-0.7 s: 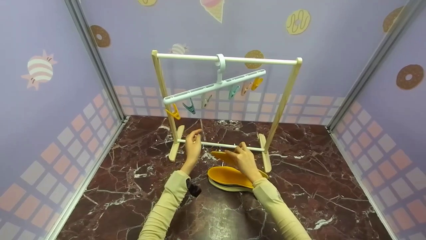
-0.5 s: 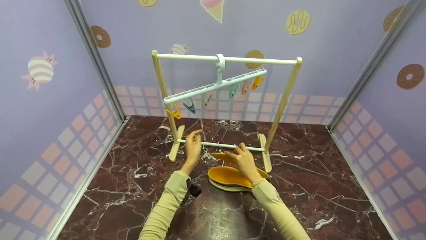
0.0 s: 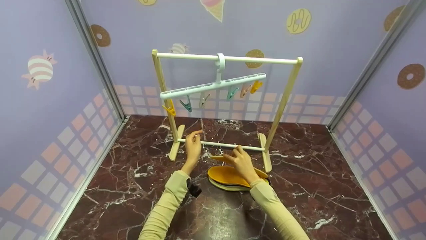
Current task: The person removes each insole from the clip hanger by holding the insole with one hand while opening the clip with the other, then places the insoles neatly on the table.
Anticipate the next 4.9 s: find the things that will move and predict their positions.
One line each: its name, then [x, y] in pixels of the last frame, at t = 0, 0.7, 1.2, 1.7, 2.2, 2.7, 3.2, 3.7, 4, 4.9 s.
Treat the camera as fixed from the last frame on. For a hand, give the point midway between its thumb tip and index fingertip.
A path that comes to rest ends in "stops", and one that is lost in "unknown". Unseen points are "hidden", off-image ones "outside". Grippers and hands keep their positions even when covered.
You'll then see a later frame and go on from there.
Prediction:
orange and white insole: [239, 165] [238, 168] [238, 168] [237, 170] [237, 171] stops
left hand: [198, 131] [199, 132] [200, 132] [199, 132] [198, 133] [198, 133] [198, 133] [198, 134] [199, 135] [206, 136]
right hand: [222, 154] [221, 158] [220, 159] [220, 161] [218, 166] [218, 169] [220, 171] [220, 173] [222, 175] [229, 172]

